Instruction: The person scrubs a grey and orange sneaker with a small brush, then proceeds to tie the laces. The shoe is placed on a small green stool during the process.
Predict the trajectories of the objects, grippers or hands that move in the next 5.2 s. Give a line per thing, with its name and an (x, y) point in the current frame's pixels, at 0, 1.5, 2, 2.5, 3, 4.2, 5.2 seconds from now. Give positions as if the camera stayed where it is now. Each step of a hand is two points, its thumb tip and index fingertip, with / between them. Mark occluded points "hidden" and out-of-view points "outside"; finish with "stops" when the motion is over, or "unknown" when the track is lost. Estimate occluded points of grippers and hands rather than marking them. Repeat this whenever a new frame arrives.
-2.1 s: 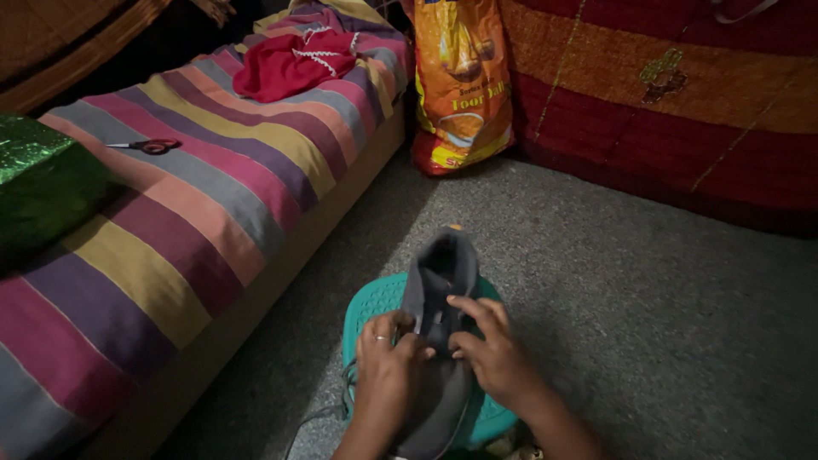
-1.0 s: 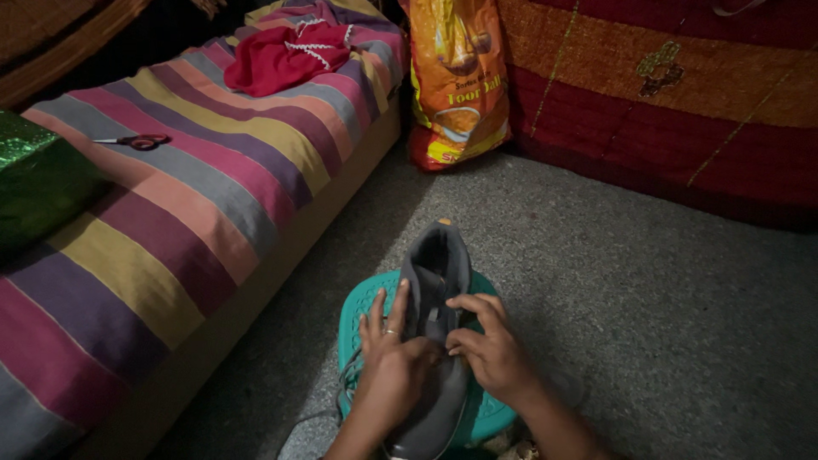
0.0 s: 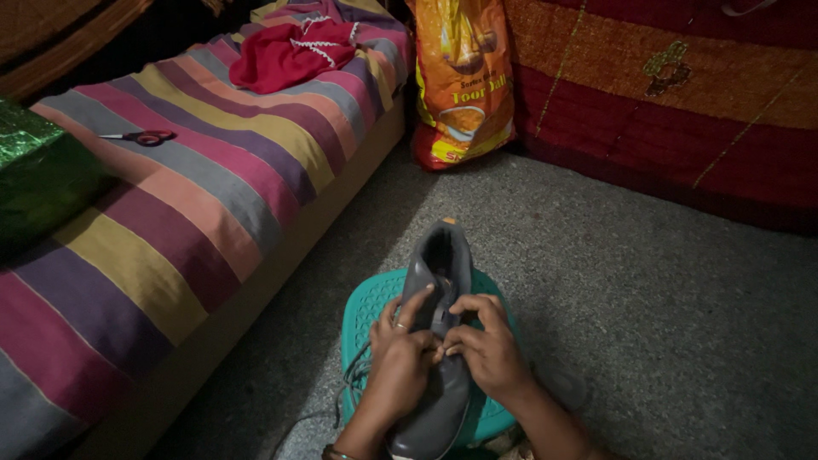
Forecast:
left hand: (443, 358)/(444, 349) (428, 352)/(433, 346) (408, 361)/(424, 348) (429, 350)/(430, 350) (433, 353)/(442, 355) (439, 358)/(439, 346) (442, 365)/(440, 354)
right hand: (449, 348)/(451, 344) (457, 343)/(452, 337) (463, 345)/(449, 332) (464, 340)/(453, 337) (465, 343)/(453, 339) (451, 339)/(448, 336) (451, 340)/(447, 338)

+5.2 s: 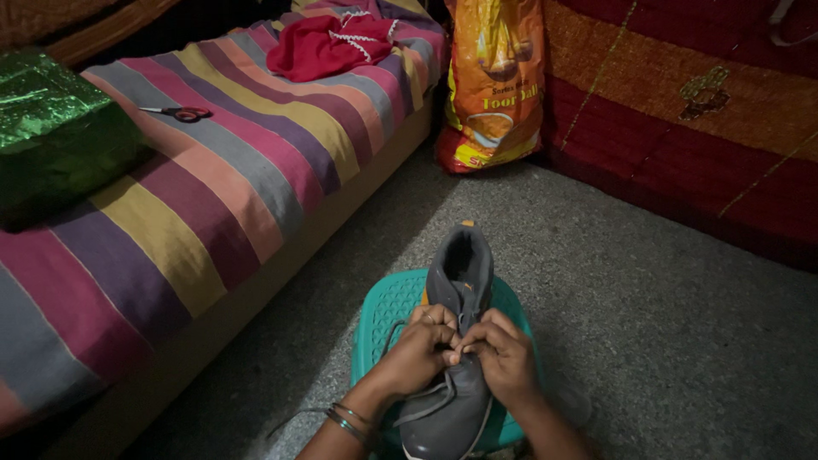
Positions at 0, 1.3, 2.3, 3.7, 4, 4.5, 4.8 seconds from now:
right hand: (471, 341)/(468, 339) (476, 343)/(474, 341) (487, 380)/(485, 360) (478, 387)/(479, 315) (471, 374)/(472, 336) (469, 372)/(468, 338) (468, 366)/(463, 349)

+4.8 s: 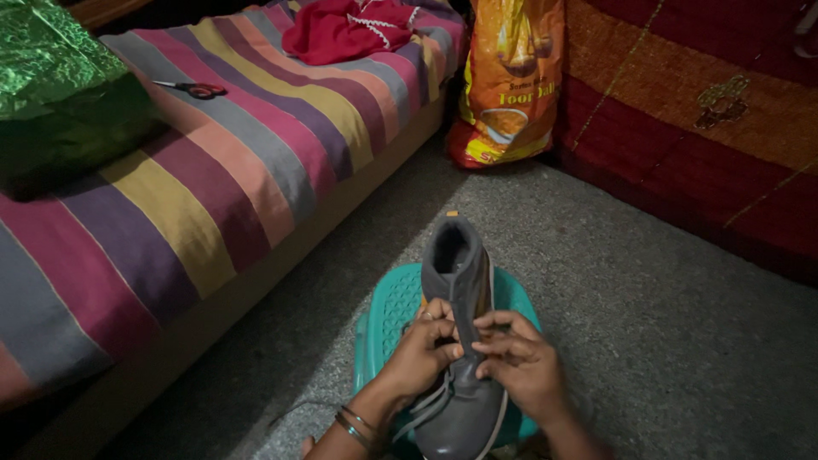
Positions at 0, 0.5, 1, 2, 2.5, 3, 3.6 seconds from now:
grey and orange sneaker: (460, 337) (459, 338) (463, 339) (459, 344) (463, 339) (488, 310) (495, 317)
left hand: (465, 355)/(464, 349) (468, 360)/(462, 356) (468, 360)/(463, 349) (456, 366)/(452, 336) (449, 453)/(461, 352) (380, 337)/(382, 281) (459, 349)/(433, 315)
right hand: (479, 364)/(476, 347) (478, 363)/(476, 352) (475, 369)/(481, 361) (472, 372)/(469, 346) (492, 351)/(479, 340) (497, 345)/(489, 336) (488, 350)/(488, 329)

